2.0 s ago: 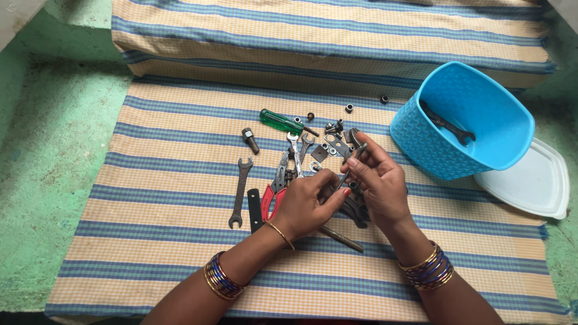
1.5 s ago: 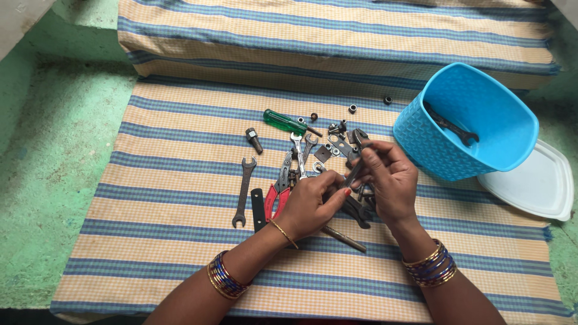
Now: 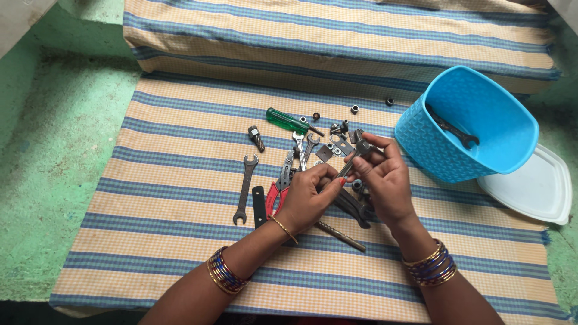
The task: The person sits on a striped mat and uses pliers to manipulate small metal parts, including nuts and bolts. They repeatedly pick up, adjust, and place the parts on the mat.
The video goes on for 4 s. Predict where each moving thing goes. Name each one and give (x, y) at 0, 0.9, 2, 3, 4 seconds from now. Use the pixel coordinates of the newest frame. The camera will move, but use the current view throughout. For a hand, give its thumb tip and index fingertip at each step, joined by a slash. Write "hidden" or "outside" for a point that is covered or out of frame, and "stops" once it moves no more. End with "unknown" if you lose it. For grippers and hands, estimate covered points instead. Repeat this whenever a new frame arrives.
dark open-ended wrench: (348, 167) (352, 163) (327, 174) (351, 168) (354, 180)
left hand: (342, 181)/(339, 184) (345, 182)/(344, 180) (320, 159)/(324, 158) (344, 192)/(343, 168) (349, 205)/(351, 165)
right hand: (357, 160)/(363, 138) (356, 158)/(347, 159) (338, 188)/(331, 192) (352, 168)/(366, 133) (370, 153)/(366, 156)

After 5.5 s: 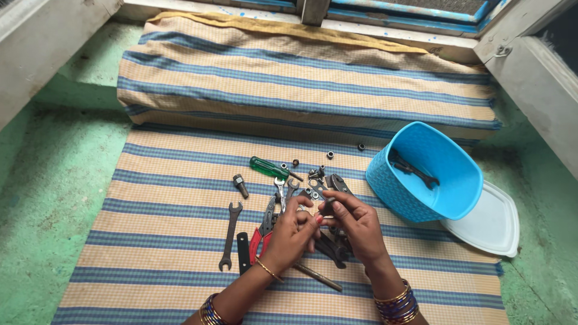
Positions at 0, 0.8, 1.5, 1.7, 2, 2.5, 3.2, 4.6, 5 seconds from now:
left hand: (317, 217)/(312, 208) (320, 222)/(317, 223) (320, 223)/(318, 222) (317, 221)/(318, 223) (314, 215)/(318, 222) (316, 219)/(318, 219) (321, 227)/(320, 224) (320, 224)/(320, 221) (319, 222)/(318, 219)
right hand: (336, 204)/(325, 194) (331, 209)/(325, 202) (336, 202)/(328, 206) (332, 205)/(323, 199) (326, 212)/(321, 194) (334, 203)/(322, 202) (336, 200)/(328, 210) (346, 198)/(341, 199) (339, 199)/(336, 201)

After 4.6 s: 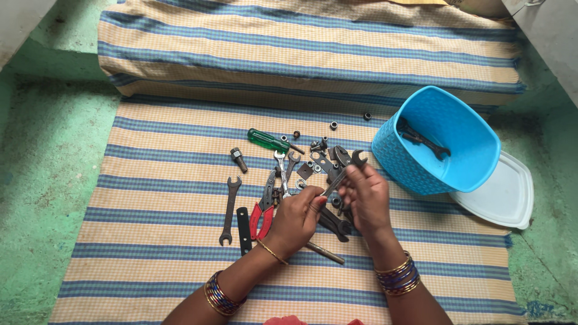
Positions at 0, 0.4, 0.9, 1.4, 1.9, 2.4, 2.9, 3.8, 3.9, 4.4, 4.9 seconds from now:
right hand: (351, 169)/(346, 170) (344, 170)/(341, 172) (327, 183)/(326, 184) (323, 188)/(322, 193) (336, 175)/(334, 182) (353, 169)/(347, 172) (350, 175)/(342, 170) (326, 184)/(326, 191) (343, 171)/(342, 177) (339, 175)/(331, 178) (356, 164)/(353, 169)

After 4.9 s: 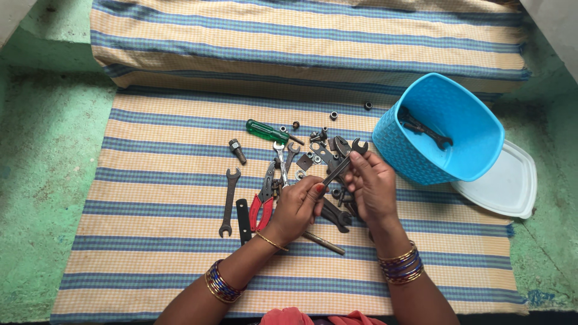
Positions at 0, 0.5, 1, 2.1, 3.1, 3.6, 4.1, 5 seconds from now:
dark open-ended wrench: (333, 174) (329, 173) (328, 166) (330, 175) (331, 177) (323, 167) (334, 177) (332, 179)
left hand: (321, 185)/(327, 190) (317, 183)/(324, 188) (315, 181)/(322, 184) (321, 187)/(326, 193) (327, 195)/(325, 188) (311, 180)/(320, 182) (333, 204)/(326, 195) (320, 196)/(319, 193)
right hand: (355, 154)/(352, 159) (344, 163)/(341, 167) (323, 177)/(325, 179) (333, 165)/(330, 170) (339, 161)/(334, 165) (318, 177)/(313, 176) (339, 166)/(331, 181) (352, 158)/(348, 154)

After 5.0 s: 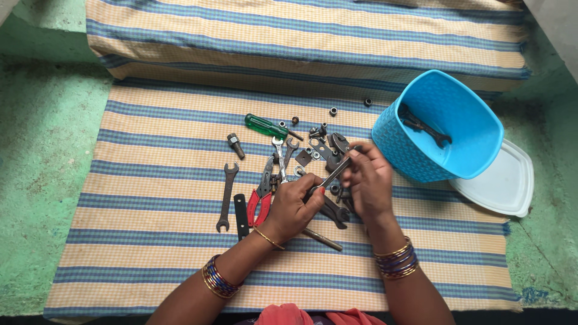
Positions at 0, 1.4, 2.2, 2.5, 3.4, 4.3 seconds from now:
dark open-ended wrench: (334, 174) (332, 175) (334, 169) (334, 166) (416, 136) (411, 123)
left hand: (323, 191)/(321, 188) (315, 177)/(309, 186) (310, 169)/(318, 177) (317, 176)/(323, 178) (312, 170)/(314, 160) (324, 178)/(320, 168)
right hand: (355, 153)/(351, 149) (362, 152)/(347, 160) (373, 146)/(361, 151) (362, 148)/(350, 156) (401, 140)/(390, 145) (422, 143)/(413, 136)

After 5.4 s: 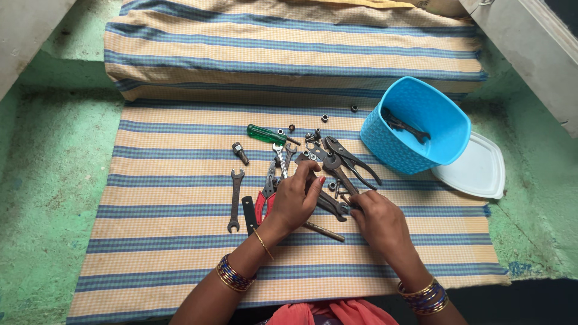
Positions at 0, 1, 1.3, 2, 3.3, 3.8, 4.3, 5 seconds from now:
small metal bolt: hidden (323, 163) (316, 165) (322, 164) (321, 176) (320, 166) (313, 171) (323, 171)
left hand: (321, 178)/(317, 169) (314, 164)/(316, 171) (313, 164)/(316, 172) (317, 176)/(320, 166) (319, 177)/(317, 175) (318, 164)/(314, 174) (311, 162)/(317, 167) (322, 173)/(318, 165)
right hand: (352, 211)/(353, 202) (327, 169)/(324, 161) (319, 172)/(318, 164) (331, 166)/(328, 166) (329, 168)/(325, 179) (322, 165)/(324, 165) (315, 176)/(315, 166) (329, 165)/(326, 175)

